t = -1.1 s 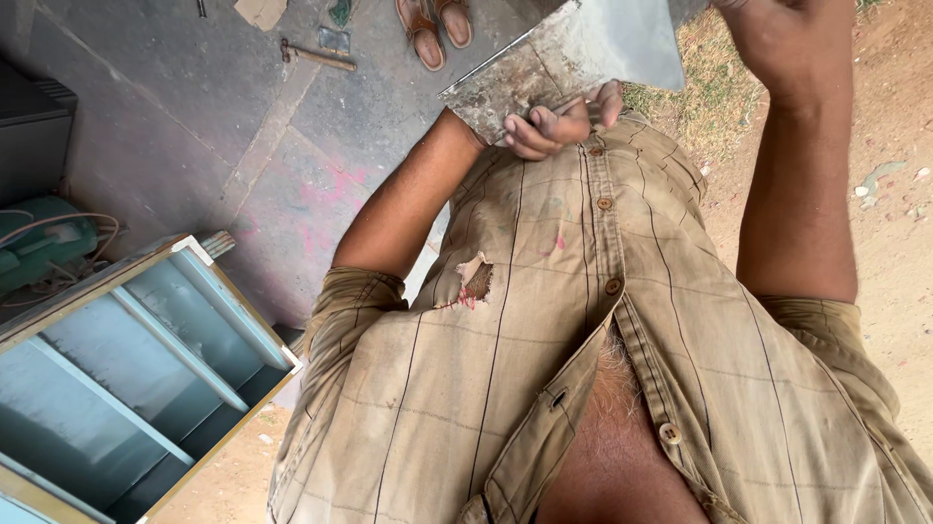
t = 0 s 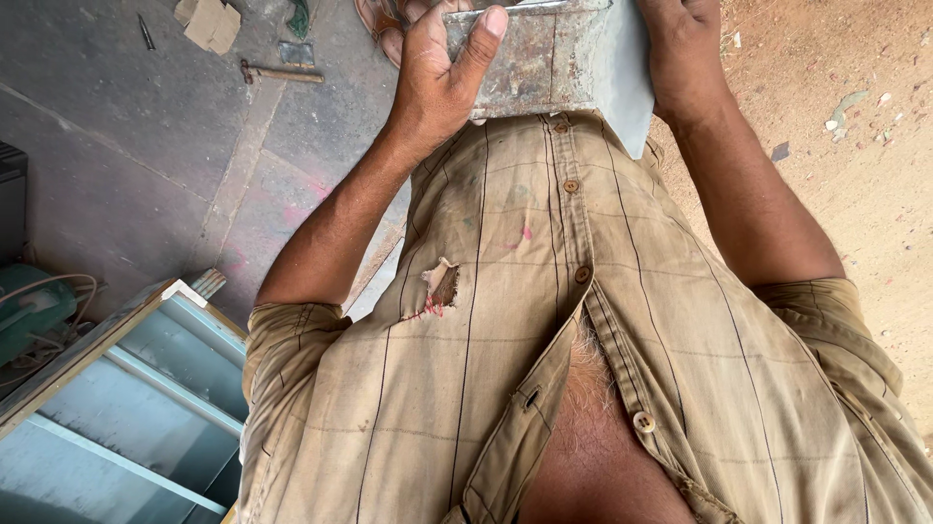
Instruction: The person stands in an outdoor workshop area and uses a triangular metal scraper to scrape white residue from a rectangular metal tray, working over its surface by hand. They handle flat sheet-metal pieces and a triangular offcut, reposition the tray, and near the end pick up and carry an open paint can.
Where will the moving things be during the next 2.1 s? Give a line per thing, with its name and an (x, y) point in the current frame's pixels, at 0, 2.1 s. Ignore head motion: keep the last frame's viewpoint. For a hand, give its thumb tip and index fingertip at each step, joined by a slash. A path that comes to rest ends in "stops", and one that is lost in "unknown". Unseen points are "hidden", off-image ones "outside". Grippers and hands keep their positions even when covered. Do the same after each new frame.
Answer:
metal scraper with flared triangular end: (561, 61) (584, 58)
right hand: outside (639, 2)/(615, 18)

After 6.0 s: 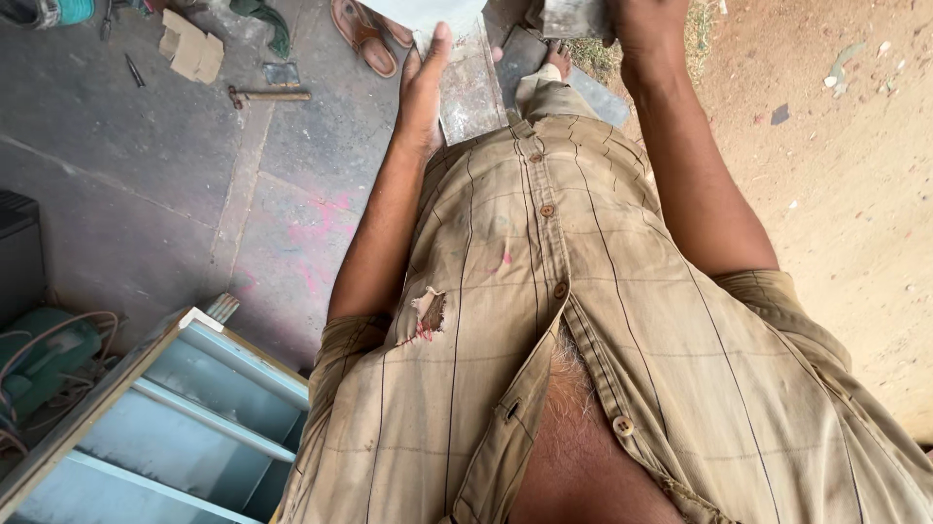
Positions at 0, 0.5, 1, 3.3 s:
metal scraper with flared triangular end: (461, 65) (575, 16) outside outside
small flat sheet-metal scraper: (574, 17) (685, 257) (714, 256) (781, 127)
left hand: (439, 33)/(464, 22) (577, 8)/outside outside unknown
right hand: outside (667, 234)/(678, 240) (688, 250)/(693, 253) (817, 124)/(806, 114)

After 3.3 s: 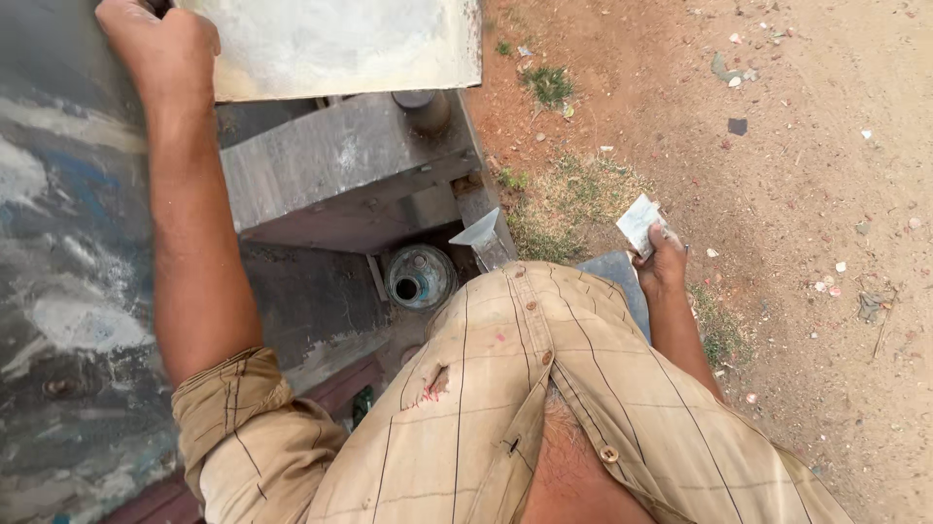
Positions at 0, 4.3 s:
small flat sheet-metal scraper: (641, 224) (306, 153)
right hand: (652, 205)/(645, 203) (315, 152)/(297, 142)

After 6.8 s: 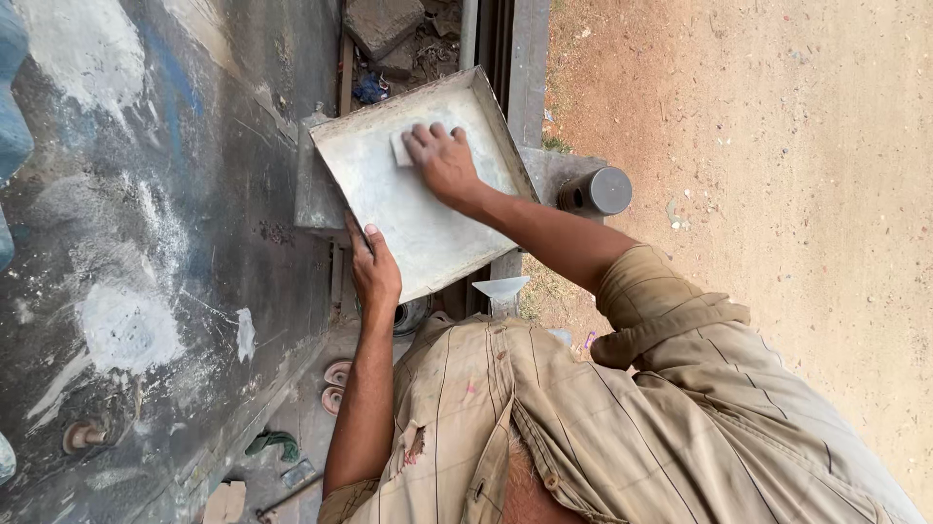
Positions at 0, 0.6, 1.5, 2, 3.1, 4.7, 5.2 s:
small flat sheet-metal scraper: (405, 147) (445, 113) (365, 169) (380, 196) (428, 140) hidden hidden
rectangular metal tray with white residue: (426, 186) (424, 183) (435, 176) (450, 180) (449, 184) hidden hidden
left hand: (371, 225)/(347, 212) (374, 224)/(350, 214) (356, 233)/(322, 234) (360, 224)/(345, 225) (355, 190)/(352, 194) unknown
right hand: (416, 156)/(401, 136) (438, 125)/(438, 110) (378, 191)/(370, 174) (393, 187)/(380, 157) (434, 149)/(432, 133) unknown

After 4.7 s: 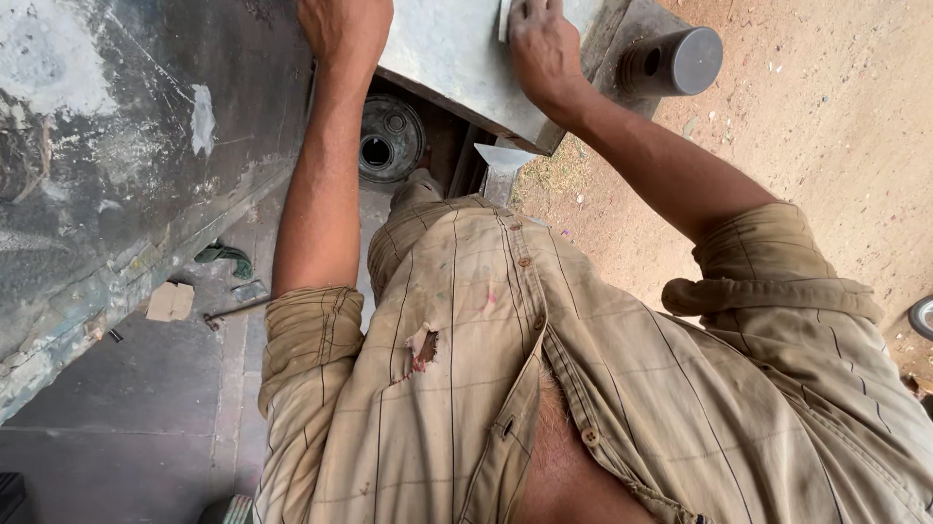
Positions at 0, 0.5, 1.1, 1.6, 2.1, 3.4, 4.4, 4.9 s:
small flat sheet-metal scraper: hidden hidden hidden hidden hidden outside (566, 380) (574, 425)
rectangular metal tray with white residue: hidden hidden outside outside outside outside (498, 215) (599, 376)

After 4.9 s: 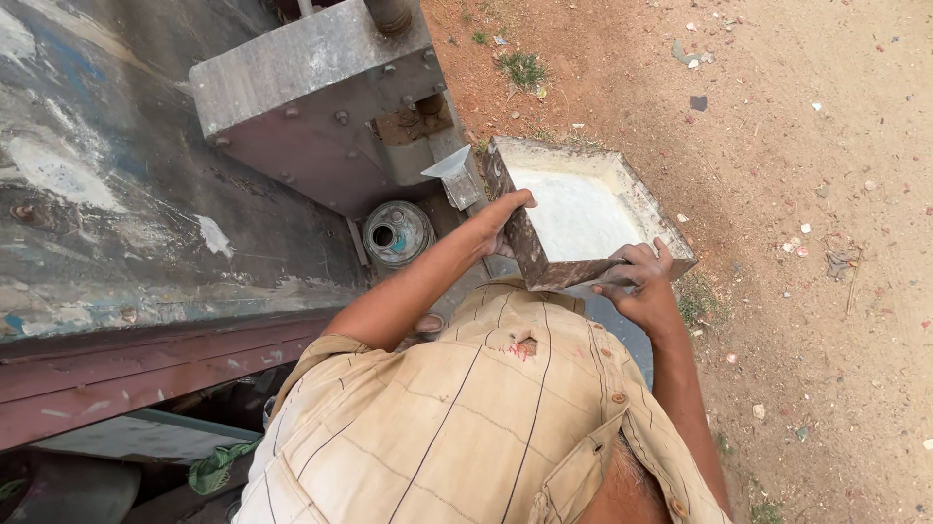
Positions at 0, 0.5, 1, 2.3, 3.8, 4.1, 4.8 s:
small flat sheet-metal scraper: (609, 279) (655, 295) (808, 249) outside (899, 233) outside outside
rectangular metal tray with white residue: (586, 214) (676, 266) (711, 152) outside (812, 206) (815, 207) (849, 216)
left hand: (533, 201)/(539, 209) (601, 279)/(645, 246) (663, 176)/(652, 155) (746, 48)/(758, 29) (751, 195)/(748, 172) (735, 240)/(734, 202) (751, 178)/(732, 197)
right hand: (589, 295)/(600, 284) (653, 295)/(667, 285) (803, 249)/(829, 237) outside outside/(932, 238) outside outside

